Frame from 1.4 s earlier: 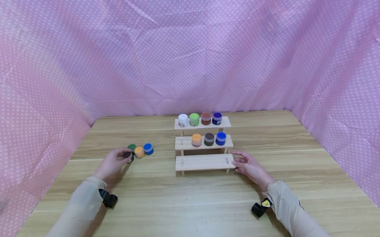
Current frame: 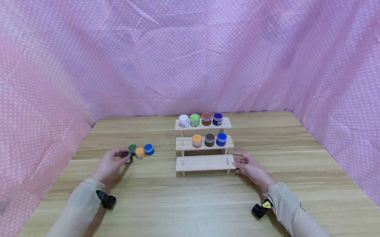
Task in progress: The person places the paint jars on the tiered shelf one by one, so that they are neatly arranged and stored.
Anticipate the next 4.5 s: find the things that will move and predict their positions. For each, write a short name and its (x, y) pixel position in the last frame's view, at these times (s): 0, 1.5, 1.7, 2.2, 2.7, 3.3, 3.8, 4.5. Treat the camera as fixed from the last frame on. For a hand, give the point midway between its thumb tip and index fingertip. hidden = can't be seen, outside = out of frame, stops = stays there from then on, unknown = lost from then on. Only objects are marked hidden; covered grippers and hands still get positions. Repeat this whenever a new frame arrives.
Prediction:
dark brown paint jar: (126, 157) (138, 149) (142, 147) (152, 142) (163, 140) (175, 140) (181, 142) (184, 141)
left hand: (126, 156) (138, 148) (142, 146) (151, 140) (163, 138) (176, 137) (182, 139) (185, 139)

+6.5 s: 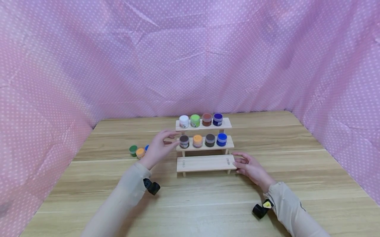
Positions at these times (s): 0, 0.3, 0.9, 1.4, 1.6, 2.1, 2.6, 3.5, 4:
left hand: (177, 138) (173, 141) (164, 145) (151, 146) (144, 146) (134, 148) stops

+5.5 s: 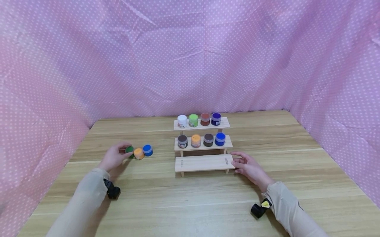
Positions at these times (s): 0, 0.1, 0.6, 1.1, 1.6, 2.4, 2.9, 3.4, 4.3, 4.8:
dark green paint jar: (130, 151) (130, 151) (129, 153) (128, 152) (127, 148) (133, 146) (144, 145) (158, 142) (176, 144) (178, 141)
left hand: (129, 150) (129, 150) (127, 151) (125, 150) (124, 147) (131, 143) (142, 142) (155, 140) (174, 142) (177, 139)

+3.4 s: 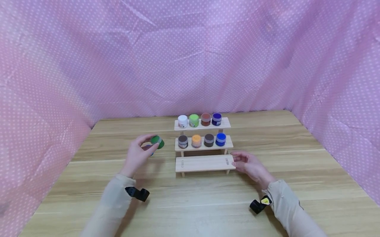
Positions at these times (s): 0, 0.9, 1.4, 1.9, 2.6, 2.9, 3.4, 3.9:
dark green paint jar: (158, 142) (176, 143) (178, 141) (191, 143) (216, 154) (221, 157) (224, 159) (225, 160)
left hand: (155, 140) (175, 142) (177, 139) (192, 141) (218, 154) (224, 157) (227, 160) (227, 161)

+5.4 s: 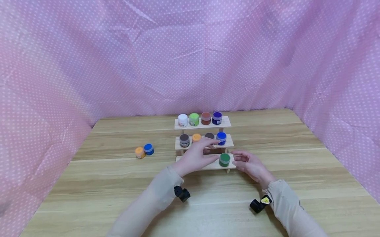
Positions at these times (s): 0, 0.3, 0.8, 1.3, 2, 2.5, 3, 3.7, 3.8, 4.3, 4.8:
left hand: (219, 151) (207, 149) (185, 148) (160, 143) (134, 140) (131, 140) (134, 144) (138, 150) stops

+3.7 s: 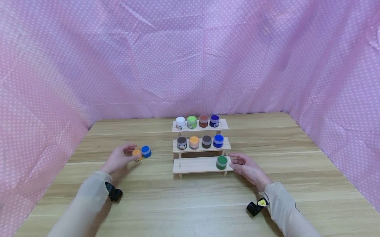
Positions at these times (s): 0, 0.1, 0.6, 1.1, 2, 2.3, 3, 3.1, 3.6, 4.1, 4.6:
orange paint jar: (137, 155) (137, 155) (137, 155) (138, 155) (135, 154) (136, 152) (140, 151) (141, 151) (146, 151) (159, 153) (176, 152)
left hand: (136, 152) (136, 152) (136, 154) (136, 155) (133, 152) (133, 150) (138, 150) (139, 150) (144, 150) (158, 151) (176, 152)

